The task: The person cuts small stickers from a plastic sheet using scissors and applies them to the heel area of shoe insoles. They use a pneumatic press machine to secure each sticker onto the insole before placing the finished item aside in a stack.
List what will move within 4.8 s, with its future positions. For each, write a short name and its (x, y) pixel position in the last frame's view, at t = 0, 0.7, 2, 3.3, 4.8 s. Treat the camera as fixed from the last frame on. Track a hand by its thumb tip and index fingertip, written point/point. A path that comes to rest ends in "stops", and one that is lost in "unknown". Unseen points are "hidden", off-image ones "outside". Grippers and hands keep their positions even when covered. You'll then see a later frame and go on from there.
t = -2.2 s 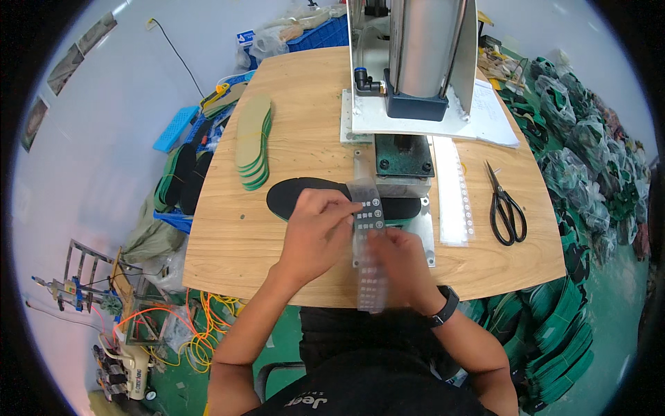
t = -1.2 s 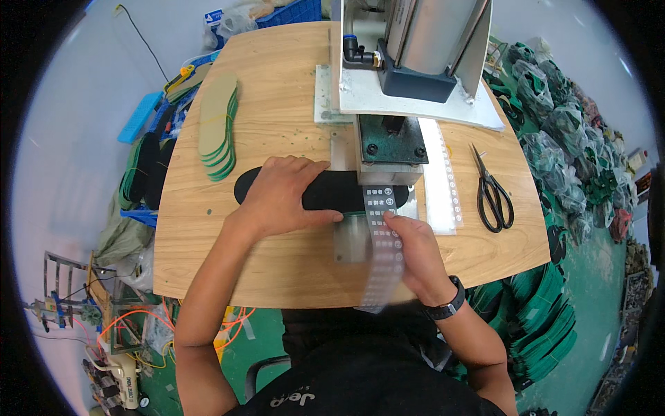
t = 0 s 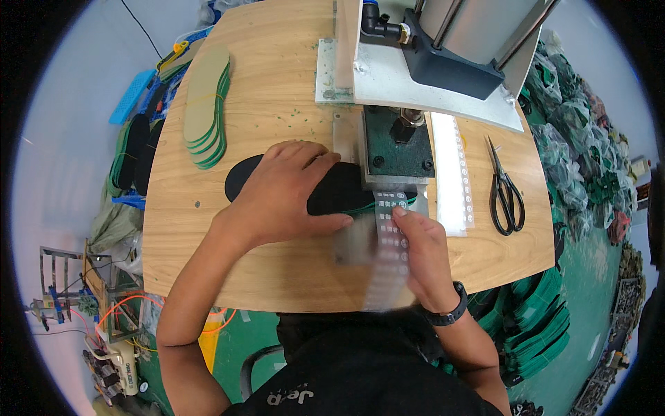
clear plastic sticker strip: (391, 248) (414, 246) (393, 250) (390, 250) (402, 248)
left hand: (339, 218)/(335, 155) (335, 204)/(338, 166) (344, 216)/(334, 160) (332, 203)/(330, 148) (330, 203)/(330, 144)
right hand: (401, 208)/(389, 222) (430, 223)/(416, 236) (406, 206)/(396, 221) (398, 204)/(390, 223) (422, 210)/(410, 218)

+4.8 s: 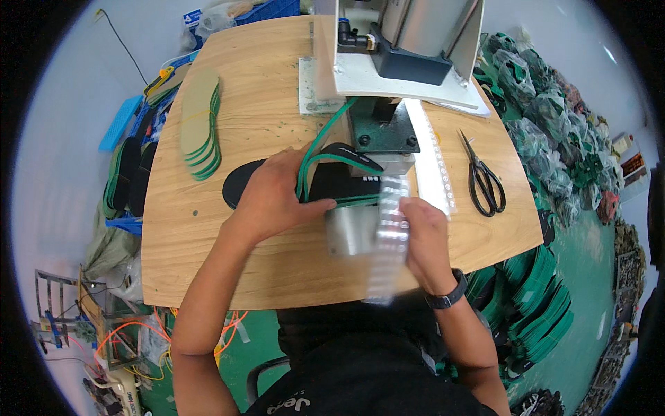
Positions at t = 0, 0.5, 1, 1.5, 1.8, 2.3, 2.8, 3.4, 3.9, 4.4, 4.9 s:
stack of black and green insoles: (317, 179) (304, 174) (316, 179) (307, 175) (299, 176) (317, 178) (312, 178) (297, 177) (319, 177) (298, 174) (295, 175)
clear plastic sticker strip: (391, 237) (384, 235) (382, 241) (407, 235) (386, 234) (382, 242) (403, 237) (380, 235) (381, 238) (400, 236) (378, 239)
left hand: (321, 200)/(316, 148) (288, 169)/(295, 157) (327, 205)/(319, 148) (303, 178)/(306, 163) (287, 165)/(286, 169) (325, 205)/(320, 146) (318, 198)/(316, 157) (284, 171)/(286, 161) (322, 205)/(323, 146) (296, 180)/(299, 152) (284, 176)/(284, 160)
right hand: (405, 200)/(395, 209) (387, 194)/(383, 210) (388, 197)/(385, 216) (419, 191)/(409, 197) (388, 197)/(384, 212) (388, 196)/(384, 215) (413, 202)/(405, 211) (383, 198)/(381, 216) (389, 198)/(385, 220) (410, 198)/(399, 205) (384, 200)/(381, 217)

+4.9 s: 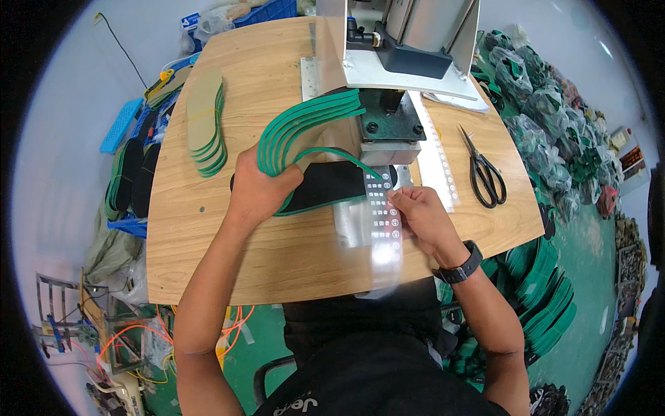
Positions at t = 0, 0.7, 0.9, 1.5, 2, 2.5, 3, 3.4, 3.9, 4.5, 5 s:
stack of black and green insoles: (303, 168) (328, 173) (316, 169) (301, 169) (321, 171) (319, 169) (326, 176) (324, 175) (302, 168) stops
clear plastic sticker strip: (384, 231) (380, 234) (409, 231) (389, 228) (385, 234) (386, 228) (384, 235) (396, 229) (383, 228) (381, 235) (379, 229)
left hand: (293, 169)/(292, 154) (327, 201)/(322, 137) (316, 191)/(313, 144) (291, 172)/(289, 152) (313, 188)/(307, 141) (313, 183)/(312, 147) (323, 197)/(319, 145) (321, 199)/(310, 145) (293, 173)/(289, 147) stops
right hand: (390, 192)/(387, 210) (390, 200)/(386, 216) (419, 191)/(410, 201) (391, 194)/(391, 213) (391, 192)/(393, 216) (391, 197)/(395, 216) (389, 200)/(394, 217) (407, 198)/(400, 213) (385, 197)/(392, 219) stops

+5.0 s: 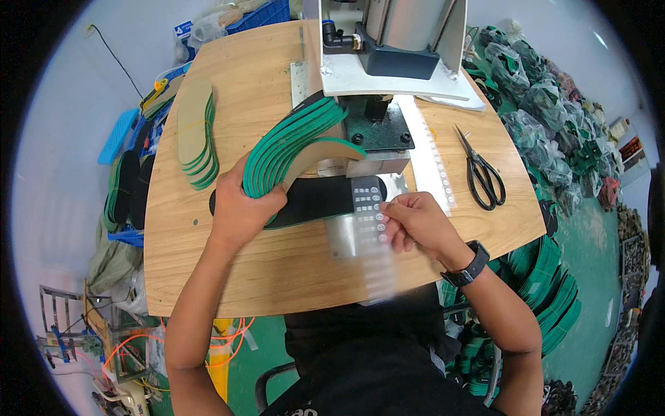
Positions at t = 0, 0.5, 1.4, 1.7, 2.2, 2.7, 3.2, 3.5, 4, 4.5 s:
stack of black and green insoles: (289, 177) (293, 177) (284, 176) (292, 179) (302, 185) (301, 188) (265, 173) (270, 172) (276, 180) (281, 181)
clear plastic sticker strip: (372, 237) (369, 244) (368, 238) (370, 242) (384, 236) (398, 239) (365, 238) (368, 238) (368, 239) (370, 245)
left hand: (281, 189)/(274, 155) (282, 189)/(273, 155) (275, 184)/(265, 153) (295, 199)/(274, 150) (302, 221)/(285, 147) (298, 216)/(296, 155) (257, 181)/(253, 154) (262, 182)/(257, 157) (265, 186)/(262, 156) (267, 189)/(269, 153)
right hand: (381, 205)/(388, 224) (378, 207)/(383, 226) (379, 210)/(385, 228) (379, 212)/(381, 227) (398, 204)/(398, 219) (418, 186)/(409, 194) (372, 202)/(379, 222) (375, 201)/(379, 222) (373, 202)/(379, 223) (369, 201)/(378, 223)

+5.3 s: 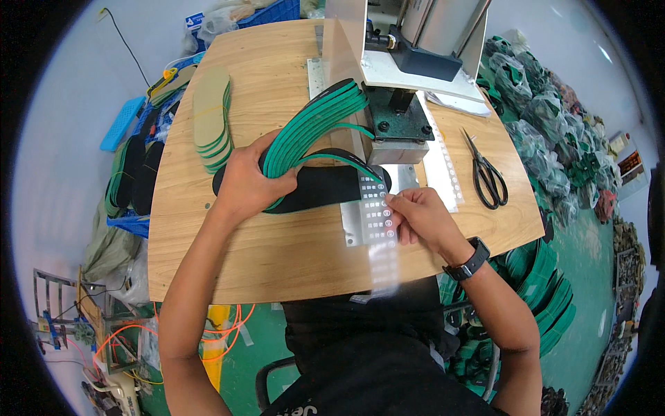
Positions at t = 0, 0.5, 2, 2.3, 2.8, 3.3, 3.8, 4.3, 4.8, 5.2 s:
stack of black and green insoles: (301, 166) (303, 169) (328, 260) (541, 174) (509, 159) stops
clear plastic sticker strip: (378, 229) (380, 237) (474, 195) stops
stack of black and green insoles with tan undersides: (213, 118) (213, 118) (213, 118) (215, 118) (203, 157) (224, 174) (330, 238) (345, 242) (354, 243) (272, 241)
yellow rubber band: (212, 108) (212, 108) hidden hidden (201, 154) (270, 237) (351, 267) (386, 265) (377, 338) (488, 296)
left hand: (293, 176)/(290, 140) (295, 180)/(293, 142) (205, 165)/(191, 144) (220, 124)/(200, 113) (196, 162)/(185, 153) (197, 204)/(225, 171) (313, 238)/(328, 221) (346, 252)/(340, 230) (355, 303)/(325, 240) (287, 311)/(270, 223)
right hand: (388, 196)/(393, 216) (386, 203)/(389, 216) (358, 302)/(358, 244) (545, 170)/(547, 157) (511, 135)/(524, 130) (329, 238)/(311, 197) (375, 263)/(377, 251) (401, 265)/(401, 260) (416, 367)/(391, 362) (401, 325)/(426, 235)

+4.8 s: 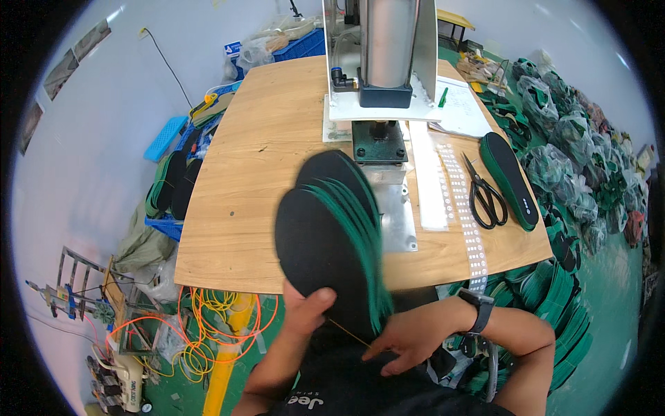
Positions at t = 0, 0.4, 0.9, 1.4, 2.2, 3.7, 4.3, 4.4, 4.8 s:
stack of black and green insoles with tan undersides: (332, 244) (266, 234) (322, 243) (329, 246) (332, 253) (327, 243) (326, 240) (327, 233) (322, 204)
yellow rubber band: (350, 334) (412, 282) (391, 218) (422, 227) (424, 243) (429, 240) (427, 240) (425, 230) (412, 200)
left hand: (324, 291)/(313, 242) (270, 287)/(269, 222) (296, 271)/(287, 209) (294, 267)/(278, 224) (293, 273)/(279, 225) (276, 277)/(263, 218) (276, 271)/(269, 220) (277, 267)/(268, 215) (275, 235)/(266, 188)
right hand: (386, 369)/(366, 363) (348, 307)/(364, 230) (356, 268)/(361, 215) (385, 263)/(388, 225) (388, 276)/(398, 217) (392, 271)/(402, 222) (391, 262)/(399, 215) (390, 253)/(400, 208) (382, 220)/(393, 191)

